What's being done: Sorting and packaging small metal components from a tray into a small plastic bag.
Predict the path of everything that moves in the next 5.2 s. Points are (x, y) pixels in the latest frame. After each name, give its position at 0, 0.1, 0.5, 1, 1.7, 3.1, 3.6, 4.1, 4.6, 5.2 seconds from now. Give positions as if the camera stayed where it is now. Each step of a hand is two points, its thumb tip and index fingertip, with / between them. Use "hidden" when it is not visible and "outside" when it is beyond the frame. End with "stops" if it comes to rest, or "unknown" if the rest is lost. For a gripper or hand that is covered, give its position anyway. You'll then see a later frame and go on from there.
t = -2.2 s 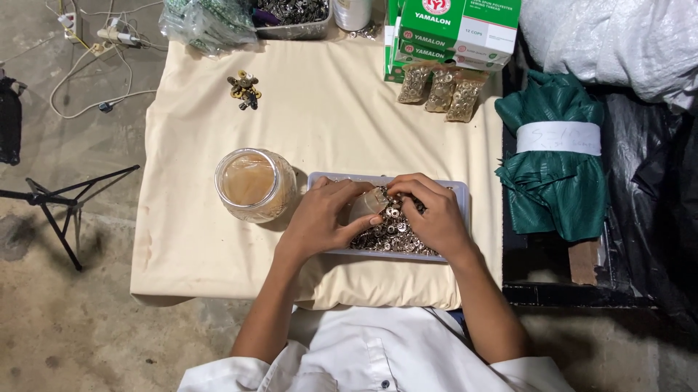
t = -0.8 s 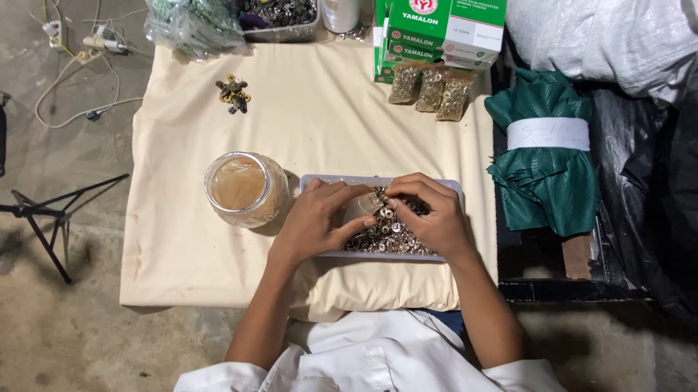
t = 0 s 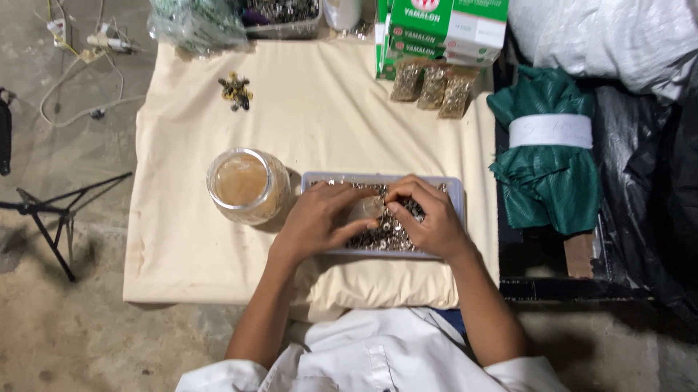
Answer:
small clear plastic bag: (365, 209) (366, 209) (361, 201) (351, 195) (350, 195) (361, 199) (367, 205) (366, 197) stops
left hand: (378, 226)/(377, 193) (378, 226)/(378, 193) (372, 214)/(371, 187) (367, 209)/(363, 180) (364, 206)/(354, 181) (374, 214)/(369, 184) (377, 221)/(377, 188) (376, 222)/(374, 172) (359, 218)/(370, 197) (374, 225)/(370, 179)
right hand: (392, 203)/(386, 202) (390, 204)/(383, 202) (390, 202)/(381, 197) (388, 220)/(379, 196) (392, 201)/(380, 189) (394, 207)/(387, 205) (386, 203)/(382, 192) (392, 195)/(380, 194) (392, 195)/(392, 186) (390, 213)/(377, 197)

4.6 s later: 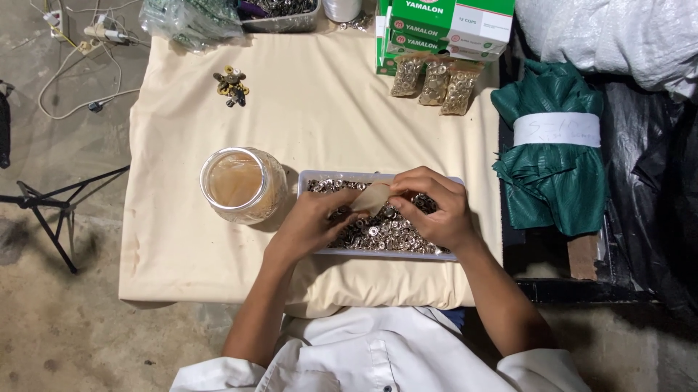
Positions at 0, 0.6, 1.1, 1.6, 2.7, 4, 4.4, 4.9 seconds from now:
small clear plastic bag: (369, 200) (367, 200) (354, 204) (356, 208) (344, 200) stops
left hand: (356, 220)/(367, 199) (370, 228)/(367, 181) (372, 227)/(365, 179) (375, 232)/(369, 182) (357, 215)/(355, 177) (358, 209)/(361, 170) (359, 207)/(363, 171) (363, 210)/(365, 174)
right hand: (389, 198)/(390, 189) (387, 218)/(374, 201) (384, 216)/(364, 210) (384, 221)/(366, 216) (369, 228)/(373, 210) (383, 210)/(367, 198) (383, 208)/(372, 202) (387, 203)/(372, 197)

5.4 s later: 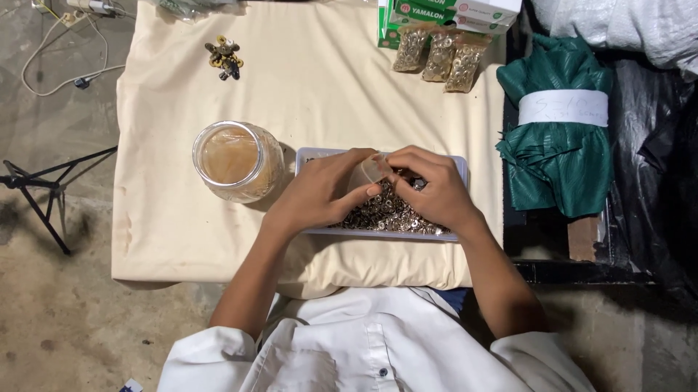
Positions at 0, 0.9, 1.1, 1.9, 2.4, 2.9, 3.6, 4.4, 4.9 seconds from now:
left hand: (380, 187)/(380, 150) (382, 196)/(380, 160) (382, 198)/(379, 162) (385, 200)/(383, 163) (387, 202)/(384, 165) (386, 198)/(384, 163) (377, 190)/(371, 154) stops
right hand: (393, 173)/(378, 163) (396, 170)/(394, 165) (396, 169)/(392, 165) (399, 172)/(396, 173) (397, 168)/(397, 178) (400, 164)/(387, 168) (371, 209)/(374, 199) (383, 188)/(375, 177) (385, 181)/(375, 174)

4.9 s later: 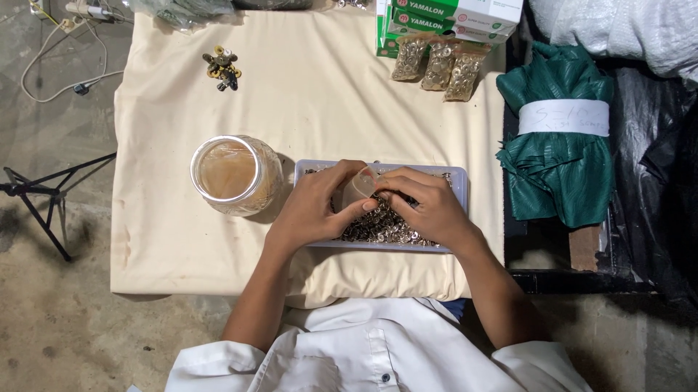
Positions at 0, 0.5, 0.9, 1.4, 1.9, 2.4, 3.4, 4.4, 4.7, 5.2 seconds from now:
right hand: (384, 195)/(374, 188) (385, 197)/(375, 185) (385, 195)/(375, 185) (387, 194)/(374, 185) (392, 189)/(379, 176) (385, 209)/(386, 187) (393, 180)/(375, 183) (388, 209)/(384, 197) (391, 205)/(379, 195) (393, 191)/(379, 188)

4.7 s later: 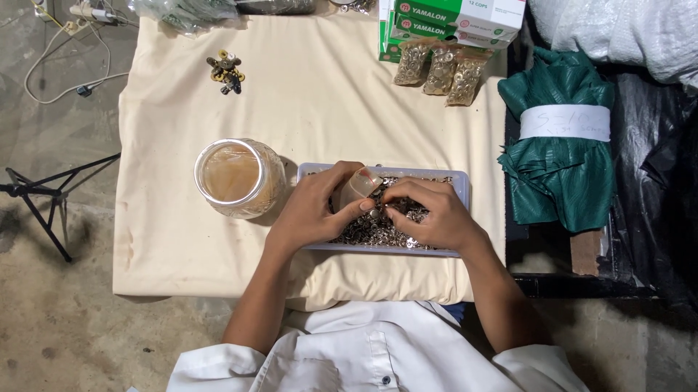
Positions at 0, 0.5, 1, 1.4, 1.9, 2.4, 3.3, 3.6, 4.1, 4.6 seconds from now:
small clear plastic bag: (359, 186) (359, 188) (367, 199) (366, 204) (354, 191) stops
left hand: (374, 204)/(371, 172) (373, 204)/(370, 172) (381, 218)/(376, 180) (381, 226)/(380, 187) (369, 205)/(369, 174) stops
right hand: (393, 210)/(381, 200) (395, 196)/(381, 193) (399, 197)/(399, 188) (387, 204)/(381, 200) (378, 207)/(368, 201) (378, 215)/(372, 210) (378, 212)/(389, 213) (376, 212)/(390, 215) (381, 203)/(380, 201) (397, 189)/(382, 180)

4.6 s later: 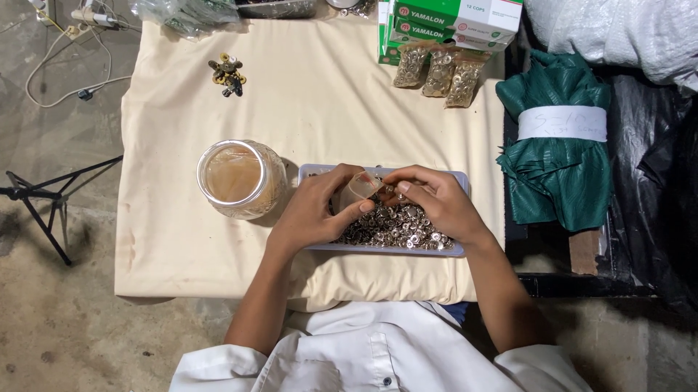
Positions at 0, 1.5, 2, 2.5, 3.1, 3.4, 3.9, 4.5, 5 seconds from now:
small clear plastic bag: (359, 189) (367, 196) (365, 202) (351, 186) stops
left hand: (372, 204)/(370, 177) (379, 213)/(373, 180) (381, 222)/(376, 185) (365, 204)/(360, 174) stops
right hand: (397, 188)/(382, 180) (401, 184)/(397, 178) (391, 195)/(384, 192) (370, 209)/(366, 200) (373, 219)/(366, 209) (375, 212)/(369, 204) (373, 208)/(372, 205) (383, 202)/(367, 202) (380, 204)/(373, 202)

